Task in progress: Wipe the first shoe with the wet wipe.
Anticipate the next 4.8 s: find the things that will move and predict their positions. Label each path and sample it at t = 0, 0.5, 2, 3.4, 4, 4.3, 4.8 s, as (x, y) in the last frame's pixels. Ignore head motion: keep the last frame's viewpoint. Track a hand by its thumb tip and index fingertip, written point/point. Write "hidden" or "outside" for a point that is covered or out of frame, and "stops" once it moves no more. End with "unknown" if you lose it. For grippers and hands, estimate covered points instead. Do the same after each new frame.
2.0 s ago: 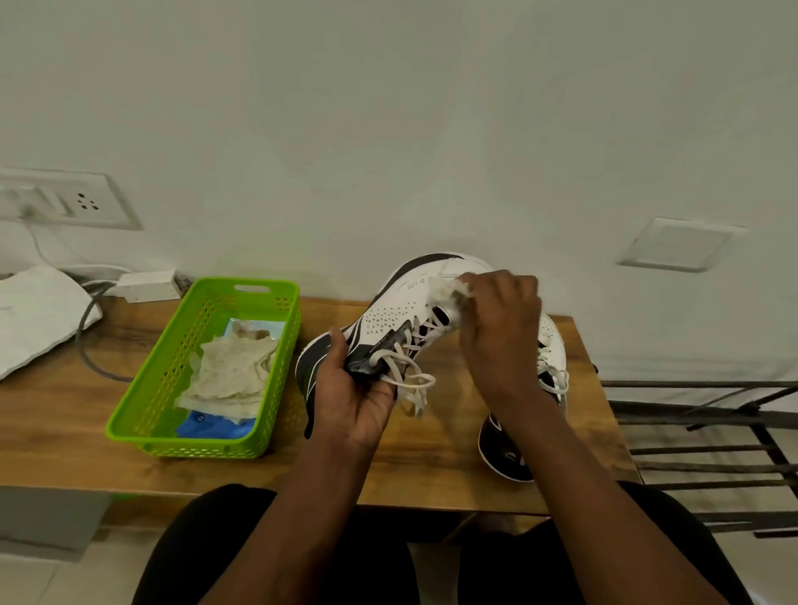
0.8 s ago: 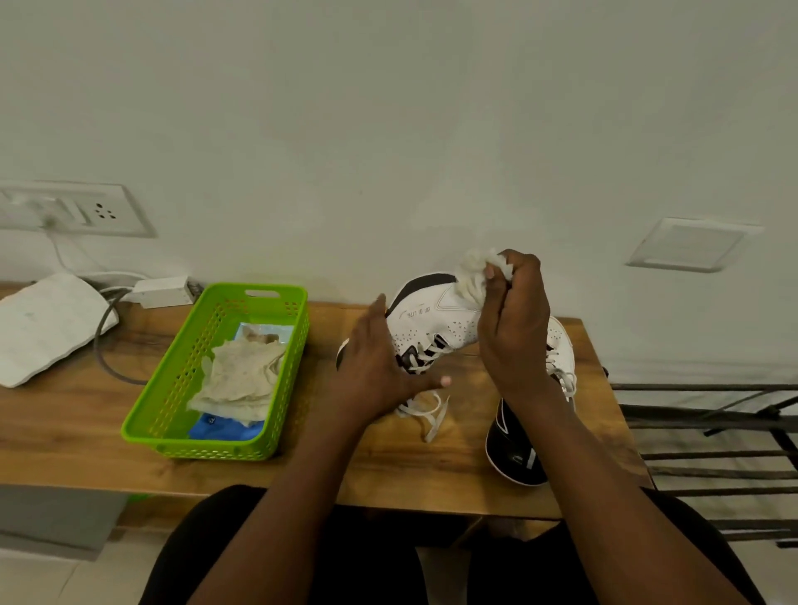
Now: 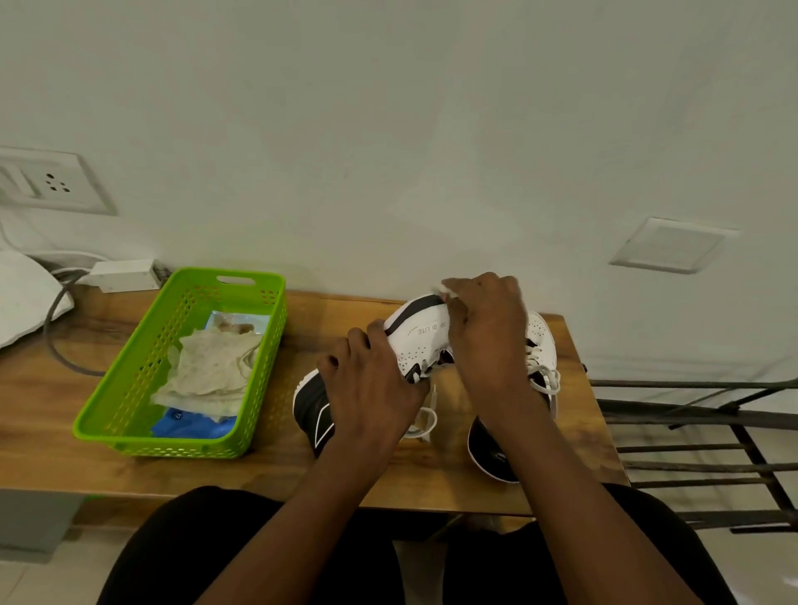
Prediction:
white and black sneaker: (401, 352) (402, 359) (398, 358) (404, 378) (409, 364) (417, 369) (426, 354)
crumpled white wet wipe: (445, 293) (397, 331) (394, 310) (392, 306) (483, 269) (482, 262) (480, 247)
left hand: (430, 370)/(377, 322) (414, 371)/(385, 345) (417, 356)/(378, 336) (418, 363)/(387, 352) (454, 358)/(390, 345) (418, 362)/(392, 355) (456, 344)/(386, 274)
right hand: (457, 299)/(448, 286) (427, 351)/(404, 324) (415, 327)/(408, 308) (386, 307)/(400, 308) (464, 253)/(464, 257) (384, 315)/(380, 313) (461, 221)/(464, 219)

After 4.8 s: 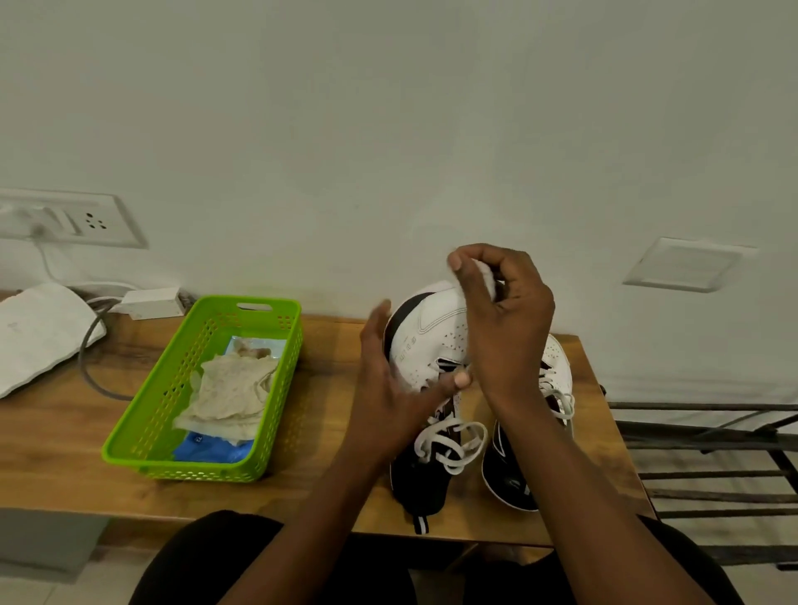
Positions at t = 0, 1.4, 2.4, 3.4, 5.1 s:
white and black sneaker: (434, 380) (406, 395) (380, 392) (367, 397) (421, 427)
crumpled white wet wipe: (484, 277) (405, 281) (415, 292) (409, 364) (441, 349)
left hand: (463, 371)/(395, 302) (402, 328)/(382, 291) (369, 303)/(351, 287) (331, 284)/(342, 293) (420, 455)/(435, 443)
right hand: (465, 252)/(468, 250) (433, 287)/(425, 270) (429, 298)/(422, 295) (418, 376)/(417, 390) (457, 345)/(454, 344)

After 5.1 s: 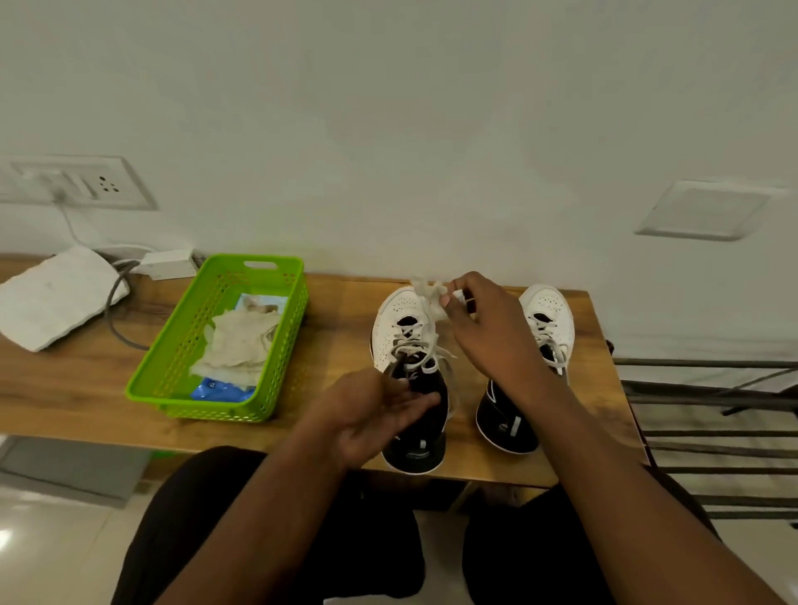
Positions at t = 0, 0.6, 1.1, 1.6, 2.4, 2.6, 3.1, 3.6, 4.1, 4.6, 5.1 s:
white and black sneaker: (411, 372) (413, 380) (415, 387) (422, 373) (408, 388) (404, 389) (398, 387) (395, 379) (387, 361) (378, 342) (375, 343)
crumpled white wet wipe: (430, 297) (399, 329) (416, 341) (422, 335) (376, 362) (393, 368) (392, 363) (379, 366) (379, 361) (398, 328) (473, 255)
right hand: (447, 292)/(445, 292) (418, 327)/(421, 326) (439, 350)/(441, 339) (439, 335)/(443, 344) (380, 392)/(381, 369) (399, 383)/(401, 370) (410, 374)/(412, 368) (386, 365)/(382, 368) (393, 367)/(387, 371) (450, 319)/(459, 302) (481, 272)/(477, 249)

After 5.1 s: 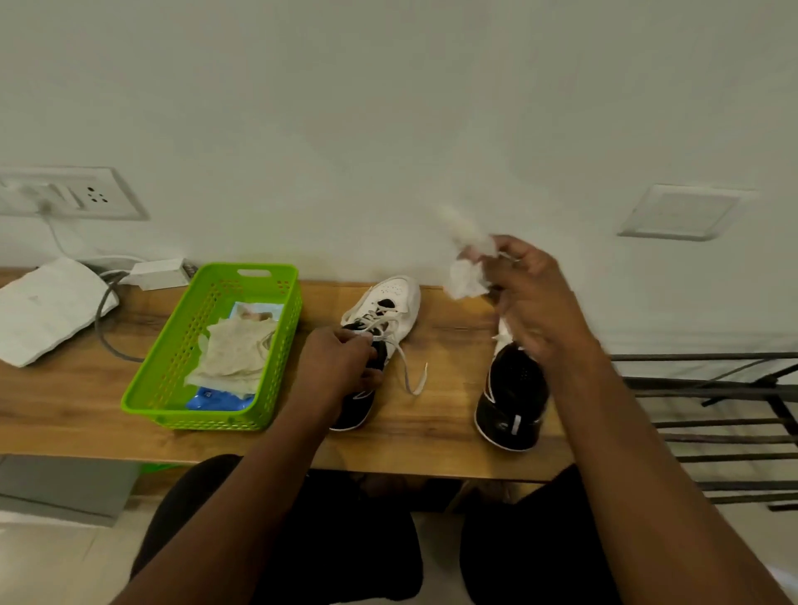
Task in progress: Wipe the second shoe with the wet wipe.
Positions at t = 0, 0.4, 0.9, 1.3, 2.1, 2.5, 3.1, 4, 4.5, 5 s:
white and black sneaker: (515, 380) (538, 352) (474, 401) (438, 410) (456, 410) (459, 380) (465, 374) (447, 363) (446, 350) (442, 354)
crumpled white wet wipe: (466, 259) (572, 298) (503, 320) (468, 350) (453, 379) (468, 340) (463, 353) (459, 371) (522, 293) (463, 374)
left hand: (364, 336)/(365, 340) (579, 383)/(551, 381) (476, 426)/(467, 418) (410, 358)/(416, 393) (461, 406)/(460, 390) (474, 384)/(451, 371) (475, 390)/(454, 378) (439, 367)/(445, 359) (429, 340)/(438, 338) (425, 344)/(434, 342)
right hand: (475, 276)/(471, 254) (592, 293)/(581, 306) (510, 318)/(517, 306) (478, 352)/(469, 341) (452, 376)/(443, 372) (473, 338)/(461, 329) (458, 353)/(458, 345) (461, 373)/(453, 364) (528, 288)/(527, 279) (455, 377)/(448, 368)

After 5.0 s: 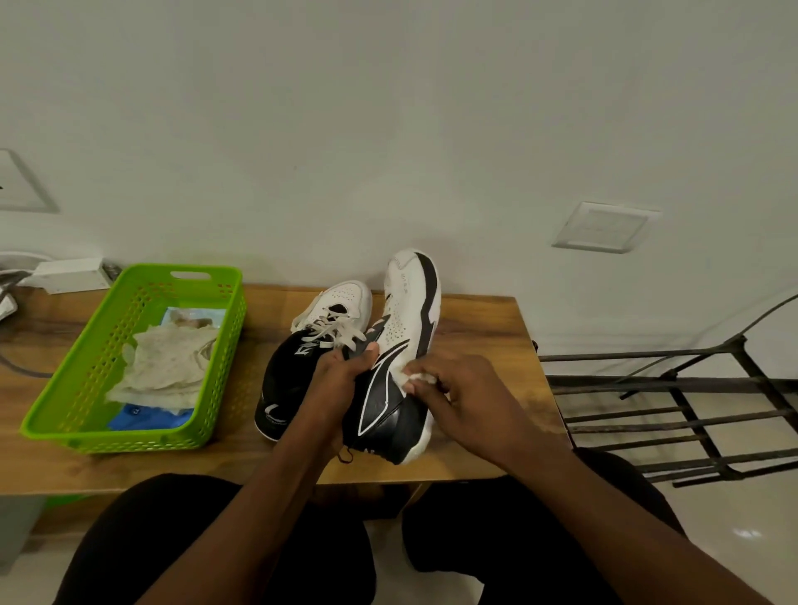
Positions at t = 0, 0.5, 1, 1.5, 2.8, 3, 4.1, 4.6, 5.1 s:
white and black sneaker: (397, 359) (411, 377) (392, 360) (391, 361) (404, 388) (395, 371) (416, 392) (406, 370) (394, 362)
crumpled white wet wipe: (418, 379) (388, 354) (368, 423) (368, 414) (379, 360) (354, 459) (426, 346) (412, 381) (397, 420)
left hand: (381, 350)/(388, 348) (366, 336)/(406, 356) (359, 336)/(385, 351) (379, 347)/(395, 354) (365, 334)/(404, 352) (377, 354)/(399, 362) (413, 389)/(420, 374) (388, 359)/(395, 357) (370, 348)/(377, 357)
right hand: (411, 382)/(404, 374) (396, 357)/(388, 350) (373, 422)/(363, 421) (375, 412)/(362, 405) (381, 359)/(371, 355) (356, 454)/(347, 453) (430, 335)/(427, 326) (422, 385)/(409, 373) (411, 427)/(393, 415)

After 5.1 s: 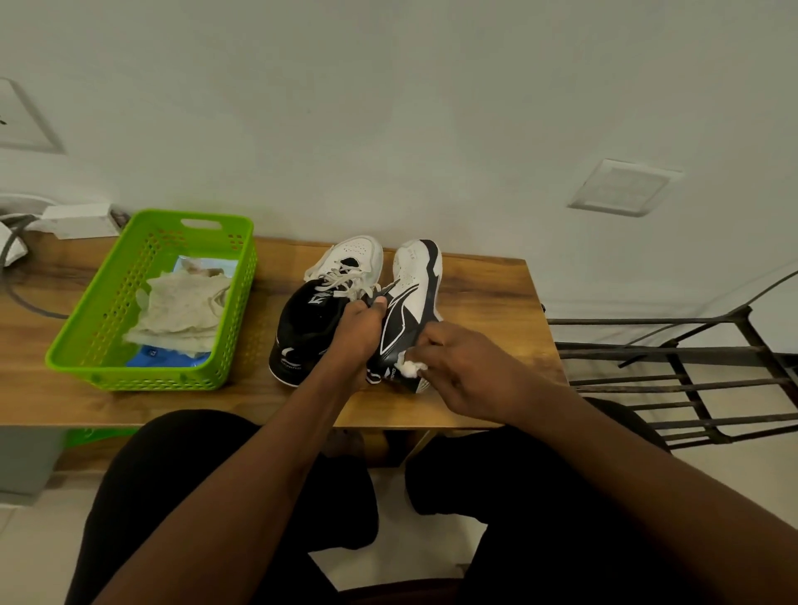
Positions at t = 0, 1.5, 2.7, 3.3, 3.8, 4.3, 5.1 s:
white and black sneaker: (405, 314) (422, 270) (416, 274) (429, 250) (422, 293) (430, 302) (414, 300)
crumpled white wet wipe: (409, 365) (415, 285) (433, 230) (404, 266) (380, 279) (413, 249) (417, 227)
left hand: (382, 299)/(388, 309) (407, 248)/(427, 265) (384, 222)/(411, 239) (376, 213)/(425, 245) (372, 218)/(416, 226) (390, 214)/(426, 237) (374, 220)/(404, 235)
right hand: (423, 372)/(405, 361) (430, 296)/(418, 275) (445, 222)/(452, 212) (407, 276)/(404, 262) (399, 290)/(389, 268) (432, 257)/(431, 248) (421, 277)/(414, 245)

